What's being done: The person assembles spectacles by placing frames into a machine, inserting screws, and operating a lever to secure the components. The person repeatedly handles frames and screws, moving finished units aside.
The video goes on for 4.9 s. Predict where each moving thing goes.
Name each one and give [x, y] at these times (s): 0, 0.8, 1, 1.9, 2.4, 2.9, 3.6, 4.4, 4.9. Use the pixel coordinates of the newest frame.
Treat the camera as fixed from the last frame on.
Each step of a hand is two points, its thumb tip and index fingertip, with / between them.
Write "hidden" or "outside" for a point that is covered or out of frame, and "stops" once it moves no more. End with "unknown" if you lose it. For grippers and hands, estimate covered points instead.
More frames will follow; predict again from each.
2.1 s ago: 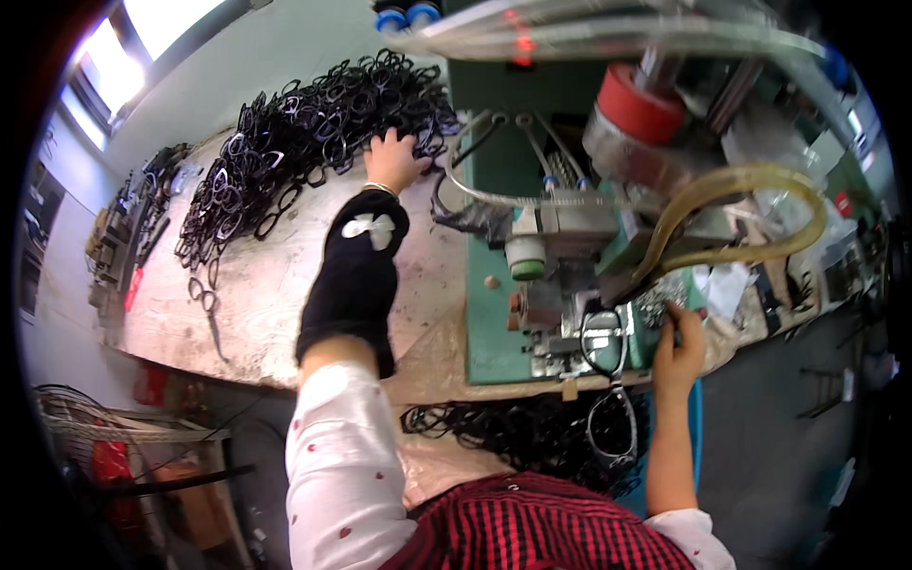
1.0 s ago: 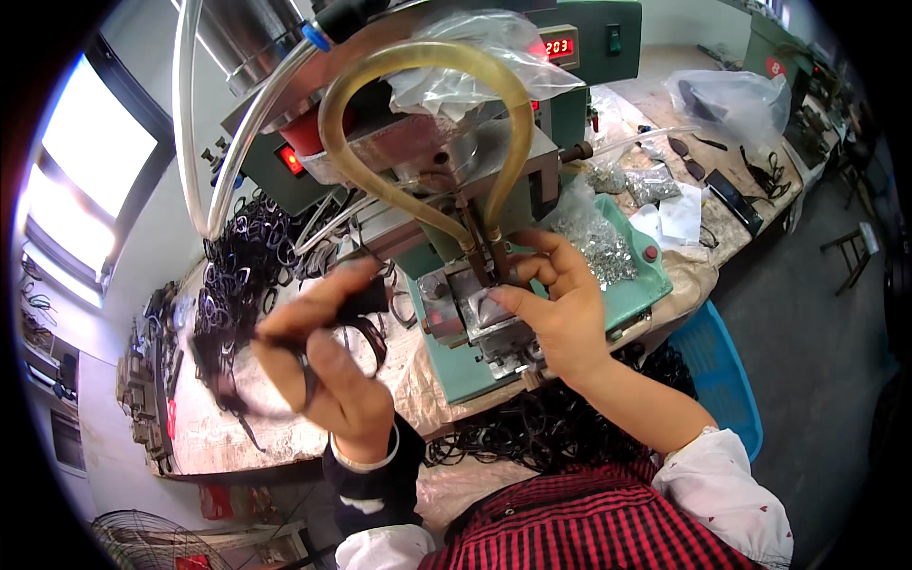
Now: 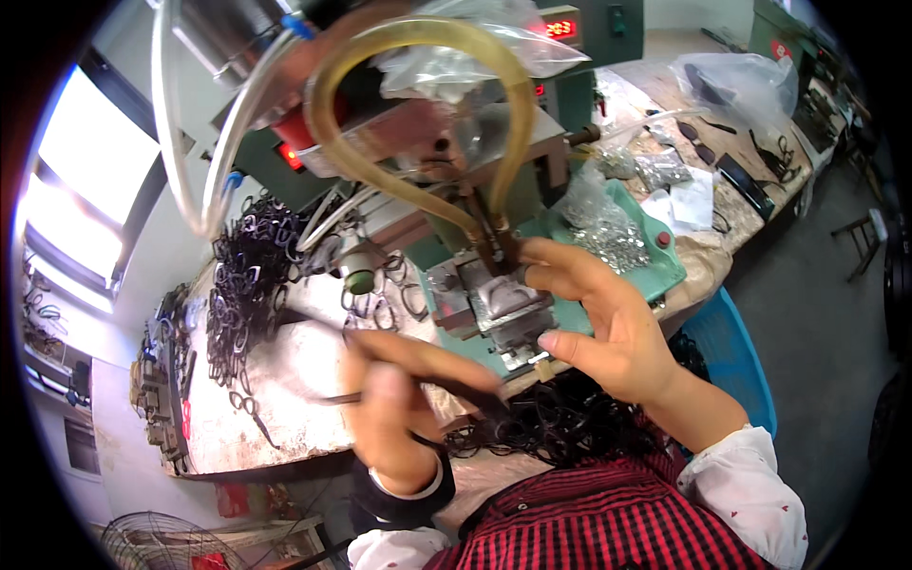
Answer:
dark spectacle frame: [392, 373] [534, 358] [539, 363] [539, 363] [539, 363] hidden hidden hidden hidden
dark spectacle frame: [353, 308] [353, 308] [353, 308] [336, 301] [315, 378] [533, 360] stops
left hand: [398, 360]/[432, 349] [533, 339]/[559, 356] [498, 420]/[517, 407] [339, 319]/[341, 324] [339, 363]/[333, 331] [533, 371]/[547, 358] [374, 356]/[362, 343] [338, 305]/[334, 306] [496, 448]/[494, 425]
right hand: [547, 327]/[533, 248] [622, 285]/[624, 276] [615, 278]/[617, 267] [627, 298]/[627, 284] [513, 280]/[519, 231] [619, 216]/[627, 176] [621, 283]/[626, 275] [620, 285]/[625, 279] [617, 254]/[622, 248]

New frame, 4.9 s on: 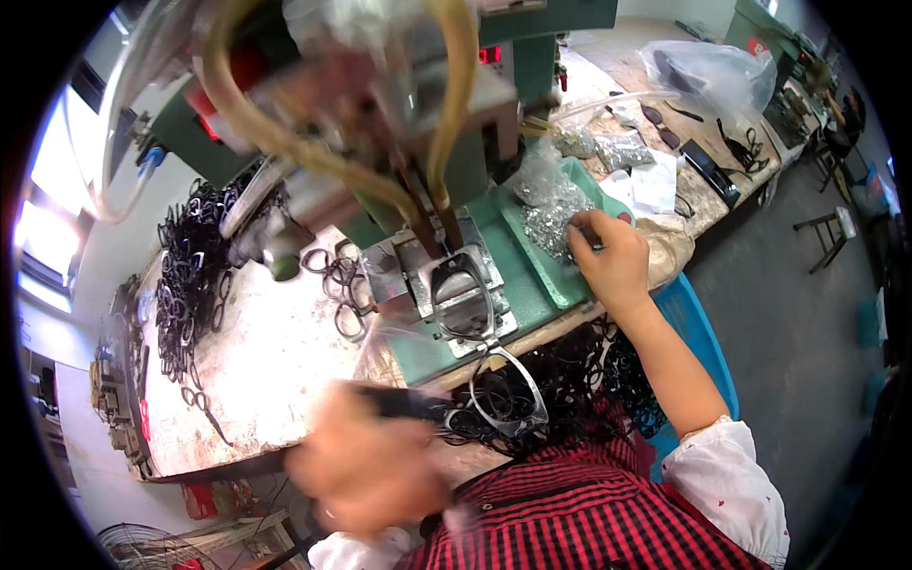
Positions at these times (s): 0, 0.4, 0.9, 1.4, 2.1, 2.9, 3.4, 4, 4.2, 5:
dark spectacle frame: [392, 427] [265, 388] [271, 276] [481, 348] [493, 347] [493, 347] [493, 347] hidden hidden hidden
dark spectacle frame: hidden hidden hidden hidden [305, 285] [288, 300] [269, 357] [485, 346] [481, 352] [518, 329]
left hand: [438, 450]/[434, 424] [258, 424]/[225, 392] [260, 286]/[257, 270] [496, 365]/[504, 345] [422, 418]/[414, 405] [280, 284]/[281, 287] [254, 375]/[250, 346] [486, 364]/[499, 349] [485, 364]/[495, 349] [324, 291]/[317, 302]
right hand: [572, 234]/[577, 228] [459, 264]/[457, 246] [448, 270]/[458, 213] [599, 245]/[590, 222] [587, 262]/[591, 255] [611, 278]/[609, 262] [459, 262]/[477, 194] [604, 199]/[618, 159] [597, 256]/[599, 234] [581, 251]/[583, 239]

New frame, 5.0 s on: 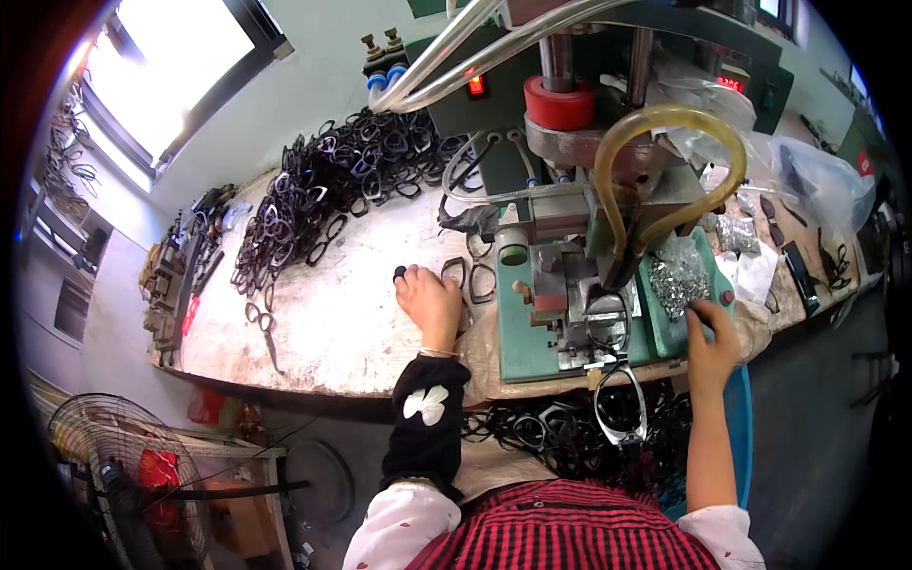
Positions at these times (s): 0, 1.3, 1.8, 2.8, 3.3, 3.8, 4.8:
dark spectacle frame: [456, 292] [433, 317] [598, 375] [603, 371] [603, 371] hidden hidden
dark spectacle frame: [480, 265] [480, 265] [480, 265] [470, 281] [441, 301] [473, 331] [598, 371]
left hand: [443, 267]/[432, 275] [480, 330]/[499, 312] [598, 379]/[622, 367] [466, 273]/[471, 265] [443, 296]/[445, 290] [517, 318]/[522, 315] [526, 422]/[528, 378]
right hand: [691, 315]/[696, 305] [619, 313]/[636, 255] [706, 318]/[710, 304] [715, 340]/[717, 330] [632, 289]/[654, 244] [616, 330]/[641, 253] [694, 321]/[700, 318]

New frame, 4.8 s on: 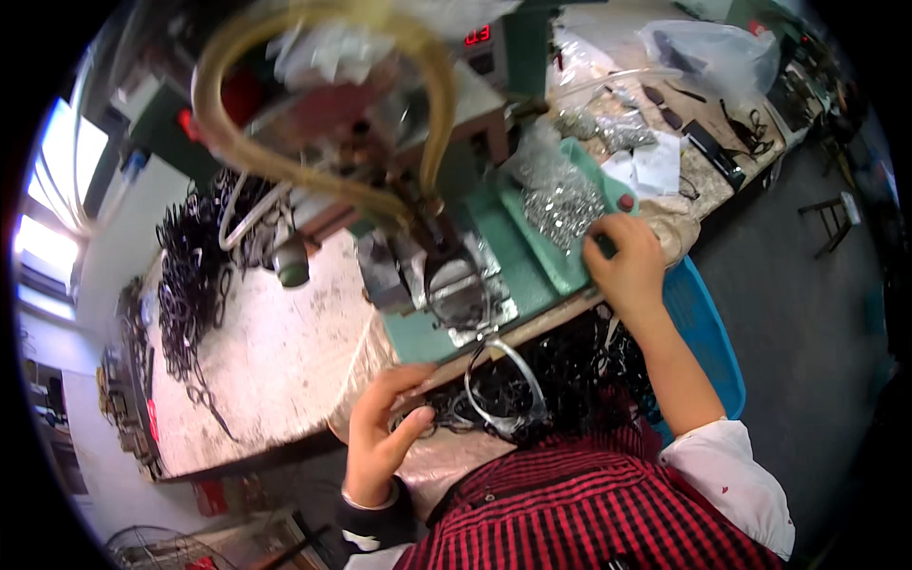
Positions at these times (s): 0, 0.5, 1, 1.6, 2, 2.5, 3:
bunch of dark spectacle frames: [527, 388] [517, 394] [522, 395] [522, 395] [522, 395] [540, 394] [656, 405]
left hand: [434, 415]/[422, 368] [549, 449]/[573, 395] [345, 347]/[353, 334] [232, 292]/[238, 262] [437, 431]/[433, 413] [523, 397]/[486, 375] [601, 429]/[589, 416]
right hand: [592, 240]/[598, 234] [586, 235]/[584, 221] [499, 233]/[498, 185] [446, 248]/[454, 186] [605, 277]/[588, 244] [532, 348]/[528, 309] [671, 331]/[664, 311]

